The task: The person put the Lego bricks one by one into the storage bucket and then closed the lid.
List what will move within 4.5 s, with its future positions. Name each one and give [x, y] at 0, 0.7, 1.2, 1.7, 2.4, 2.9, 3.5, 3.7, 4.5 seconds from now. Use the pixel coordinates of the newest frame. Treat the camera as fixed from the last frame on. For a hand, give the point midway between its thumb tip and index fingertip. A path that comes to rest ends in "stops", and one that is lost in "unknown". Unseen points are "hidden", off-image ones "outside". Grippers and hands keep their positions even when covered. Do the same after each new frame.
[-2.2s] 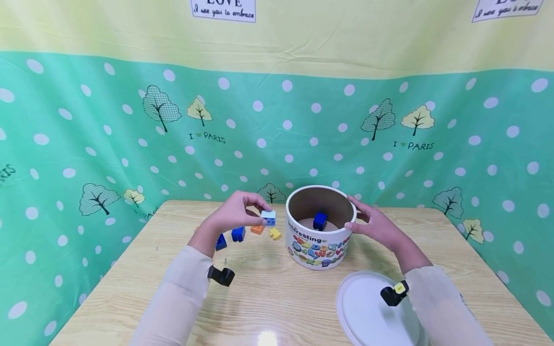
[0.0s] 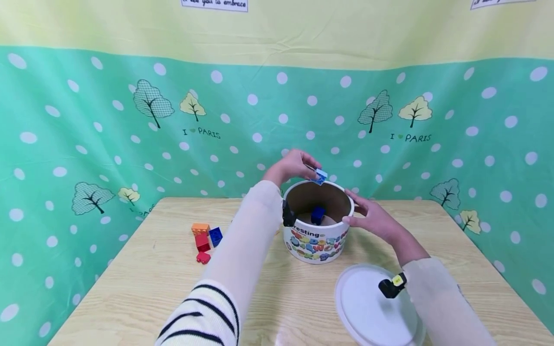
light blue square Lego brick: [320, 177] [317, 209] stops
left hand: [318, 173] [308, 178] [278, 199] [251, 207] [221, 223] [202, 236] [192, 243] stops

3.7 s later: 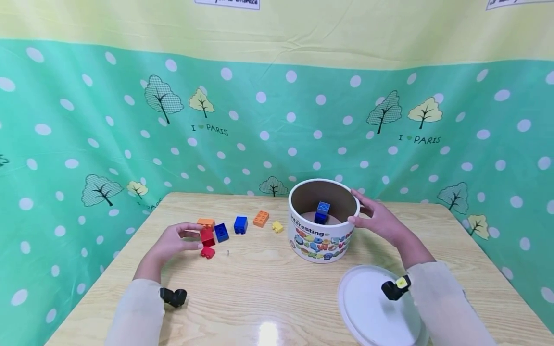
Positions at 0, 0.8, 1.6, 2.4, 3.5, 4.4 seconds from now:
tall red square Lego brick: [207, 236] [207, 235] [215, 225] [238, 215] [274, 199] [298, 184]
left hand: [198, 238] [200, 238] [209, 226] [231, 217] [268, 198] [293, 183]

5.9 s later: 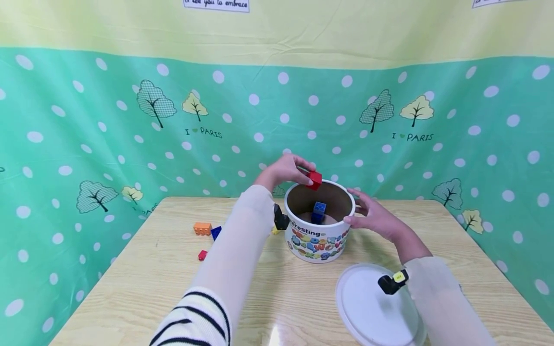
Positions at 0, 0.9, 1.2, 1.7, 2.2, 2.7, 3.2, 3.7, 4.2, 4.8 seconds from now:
left hand: [311, 176] [302, 178] [298, 187] [286, 196] [271, 204] [253, 210] [233, 216] [215, 230] [202, 246] [201, 260]

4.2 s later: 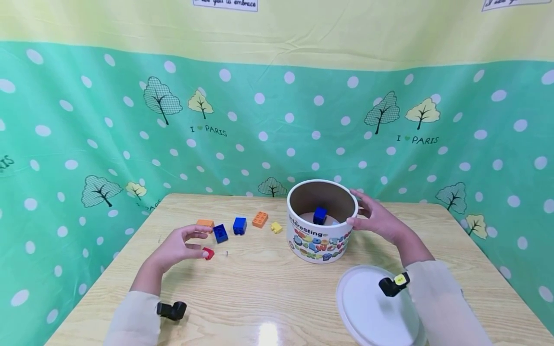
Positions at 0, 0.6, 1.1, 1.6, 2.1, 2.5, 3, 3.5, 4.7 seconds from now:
small flat red Lego brick: [209, 254] [209, 254] [209, 254] [215, 244] [229, 235] [244, 225] [263, 213] [283, 198] [316, 176]
left hand: [204, 243] [204, 256] [205, 259] [210, 248] [225, 239] [240, 228] [260, 216] [280, 201] [313, 176]

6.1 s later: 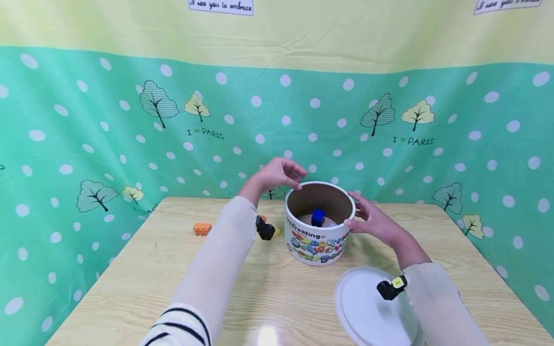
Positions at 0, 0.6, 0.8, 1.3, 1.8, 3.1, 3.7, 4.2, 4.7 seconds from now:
left hand: [300, 182] [274, 185] [264, 188] [243, 197] [224, 208] [194, 225] [196, 229] [194, 235] [188, 227]

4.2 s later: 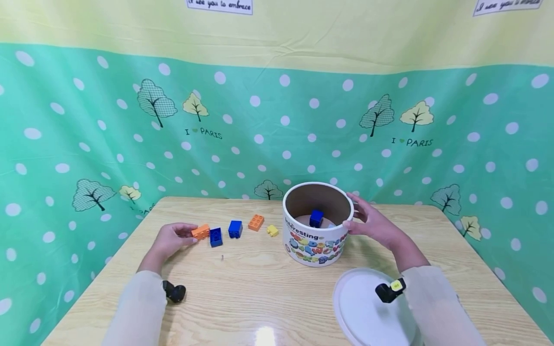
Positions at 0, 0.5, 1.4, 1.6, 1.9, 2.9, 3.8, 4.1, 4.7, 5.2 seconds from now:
long orange Lego brick: [201, 232] [197, 225] [232, 210] [242, 207] [257, 203] [290, 189] [320, 180] [318, 179] [314, 191] [307, 222]
left hand: [191, 235] [185, 227] [222, 212] [231, 209] [246, 205] [282, 189] [312, 178] [311, 177] [309, 184] [311, 182]

